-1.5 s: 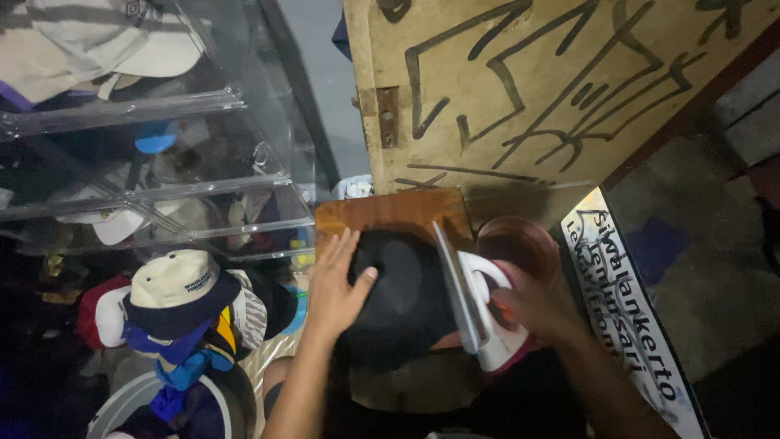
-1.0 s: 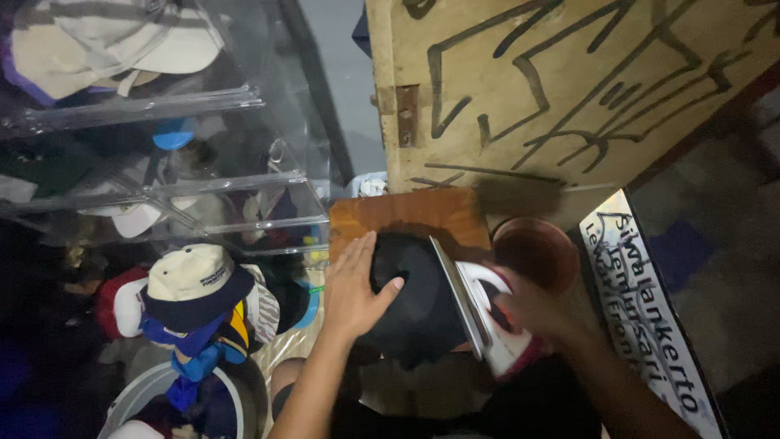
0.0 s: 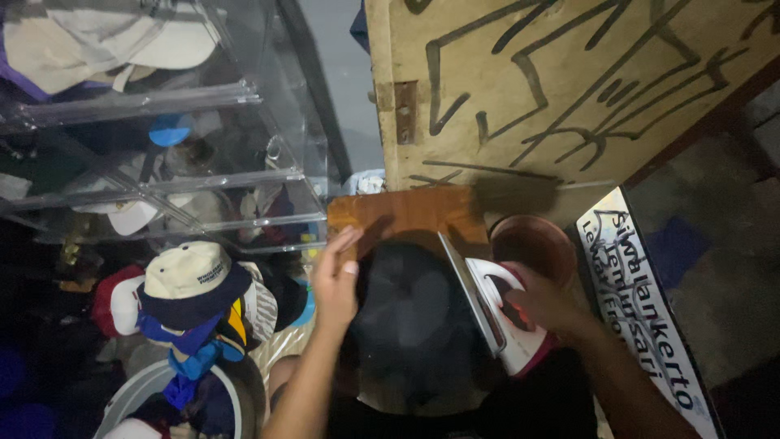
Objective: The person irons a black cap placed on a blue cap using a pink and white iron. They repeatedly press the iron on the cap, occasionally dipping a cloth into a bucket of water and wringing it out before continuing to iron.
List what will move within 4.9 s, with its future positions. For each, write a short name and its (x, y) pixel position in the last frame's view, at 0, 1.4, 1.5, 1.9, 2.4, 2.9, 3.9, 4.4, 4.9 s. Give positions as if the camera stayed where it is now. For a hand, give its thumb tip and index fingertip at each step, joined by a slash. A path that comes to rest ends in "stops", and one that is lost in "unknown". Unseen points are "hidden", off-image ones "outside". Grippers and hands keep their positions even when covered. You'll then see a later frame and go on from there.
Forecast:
pink and white iron: (492, 310) (452, 183) (443, 185) (442, 194) (449, 193) stops
black cloth: (408, 311) (407, 299) (404, 295) (403, 295) (409, 293) (412, 291) (454, 334) (570, 279) (631, 224)
left hand: (352, 269)/(355, 240) (357, 293)/(348, 255) (355, 286)/(352, 248) (343, 275)/(350, 238) (353, 249)/(362, 258) (357, 249)/(363, 260) (443, 341)/(453, 294) (495, 327)/(495, 291) (585, 233)/(601, 193)
right hand: (509, 305)/(499, 274) (457, 213)/(467, 204) (445, 213)/(456, 207) (443, 222)/(462, 203) (459, 232)/(454, 231) (461, 221)/(465, 208) (464, 307)/(473, 271) (572, 316)/(627, 220) (583, 267)/(592, 236)

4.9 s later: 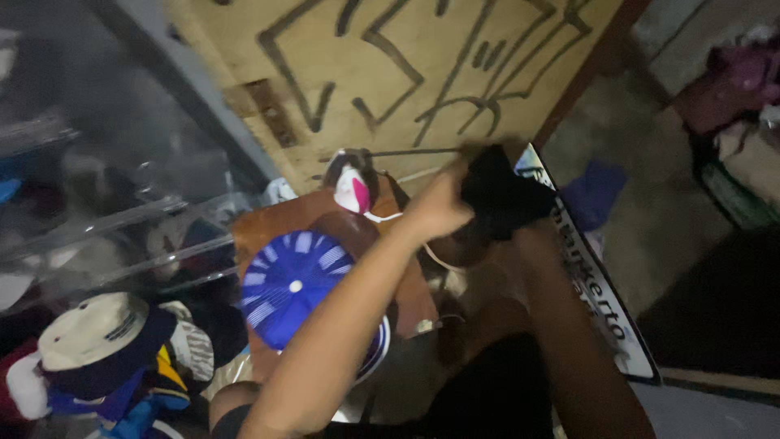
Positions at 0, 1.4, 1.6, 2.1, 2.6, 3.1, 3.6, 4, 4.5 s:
black cloth: (502, 199) (448, 234) (452, 237) (455, 236) (457, 234) stops
left hand: (467, 214)/(476, 171) (438, 216)/(434, 224) (443, 232)/(441, 230) (456, 226)/(458, 235) (456, 235)/(443, 222) (449, 231)/(453, 241) (459, 222)/(457, 234) (453, 234)/(455, 240) (453, 217)/(444, 215)
right hand: (479, 246)/(482, 214) (441, 209)/(436, 206) (460, 211)/(459, 208) (452, 226)/(452, 240) (457, 221)/(453, 235) (465, 220)/(464, 226) (461, 217)/(461, 228) (464, 210)/(459, 222) (463, 221)/(461, 218)

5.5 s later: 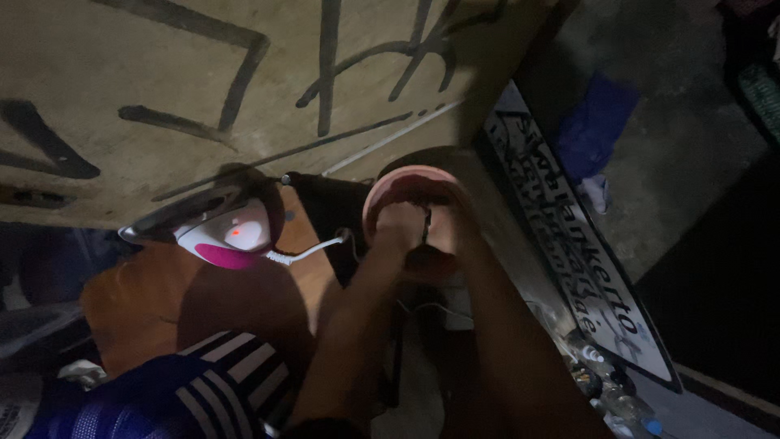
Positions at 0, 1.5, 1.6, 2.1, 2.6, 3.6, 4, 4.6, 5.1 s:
black cloth: (427, 226) (390, 386) (333, 432) outside outside outside (265, 352) (255, 357) (259, 370)
left hand: (421, 235)/(411, 235) outside/(366, 411) outside outside outside outside (157, 378)/(190, 364) (80, 401)/(104, 394) (173, 365)/(196, 363)
right hand: (410, 238)/(422, 222) (398, 362)/(419, 318) (377, 396)/(407, 394) outside outside outside (308, 276)/(330, 269) (317, 280)/(337, 273) (255, 286)/(258, 293)

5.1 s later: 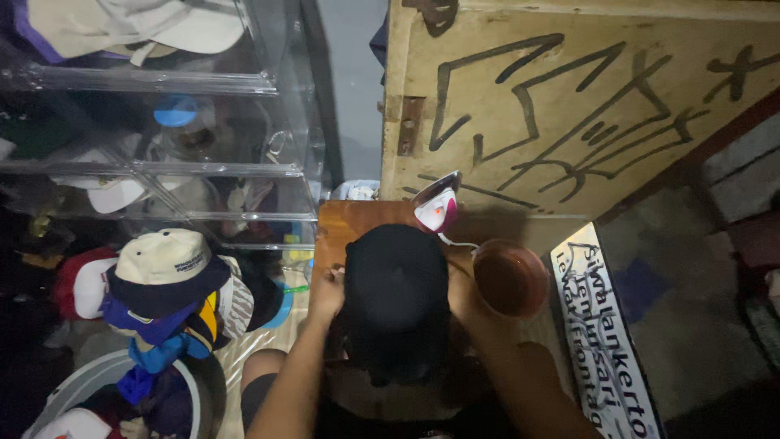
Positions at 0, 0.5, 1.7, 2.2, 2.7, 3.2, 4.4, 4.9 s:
pink and white iron: (436, 205) (436, 205) (436, 205) (436, 197) (454, 203) (438, 259) (421, 252) (436, 247)
left hand: (341, 270)/(344, 281) (346, 236)/(339, 258) (403, 255)/(393, 230) (421, 285)/(394, 239) (419, 289)/(393, 241) (398, 282)/(372, 237) stops
right hand: (436, 239)/(430, 246) (420, 284)/(424, 226) (492, 211)/(490, 215) (433, 221)/(437, 217) (464, 217)/(471, 218) (443, 241)/(449, 247) (424, 238)/(426, 244) (440, 226)/(443, 221)

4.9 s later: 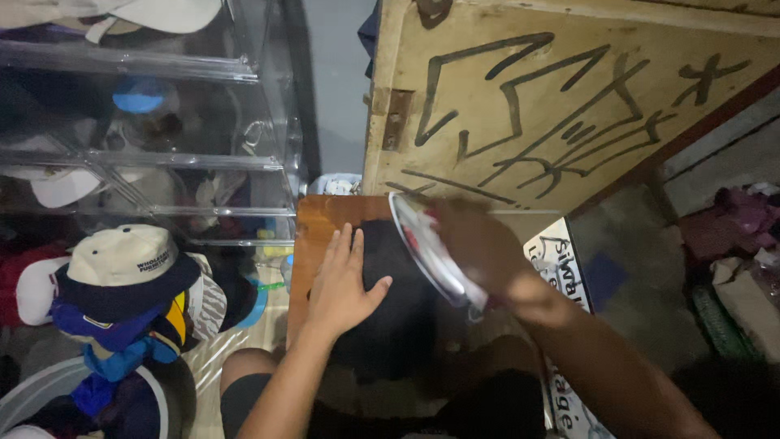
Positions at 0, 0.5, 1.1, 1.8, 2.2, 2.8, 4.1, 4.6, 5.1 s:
pink and white iron: (434, 251) (406, 246) (400, 217) (467, 337) (484, 303) (466, 310) (475, 317) (491, 291) (463, 280)
left hand: (391, 289)/(360, 241) (392, 289)/(356, 240) (391, 289)/(357, 240) (390, 284)/(355, 238) (373, 272)/(334, 257) (372, 273)/(358, 236) (344, 269)/(345, 242) (365, 274)/(356, 238) (364, 273)/(359, 242)
right hand: (436, 229)/(437, 223) (415, 228)/(414, 226) (394, 192)/(412, 199) (495, 313)/(476, 333) (491, 283)/(481, 255) (475, 292)/(464, 292) (474, 307)/(473, 293) (483, 265)/(478, 257) (467, 266)/(467, 259)

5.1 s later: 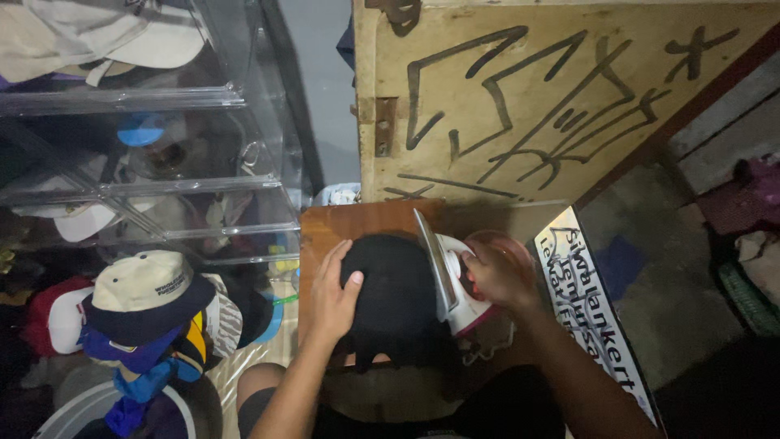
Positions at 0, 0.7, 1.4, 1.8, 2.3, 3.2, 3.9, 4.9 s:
pink and white iron: (452, 278) (464, 287) (450, 327) (431, 282) (411, 279) (425, 290) (438, 294) (395, 252)
black cloth: (392, 299) (383, 299) (380, 297) (380, 296) (372, 296) (368, 287) stops
left hand: (359, 279)/(353, 249) (348, 290)/(322, 267) (336, 300)/(330, 269) (393, 341)/(348, 283) (393, 339)/(344, 281) (393, 336)/(350, 282) (393, 334)/(347, 283) (391, 327)/(346, 280)
right hand: (464, 264)/(466, 257) (481, 273)/(469, 274) (471, 319)/(470, 301) (444, 270)/(437, 248) (434, 255)/(426, 250) (446, 292)/(440, 264) (439, 253)/(444, 273) (418, 234)/(413, 227)

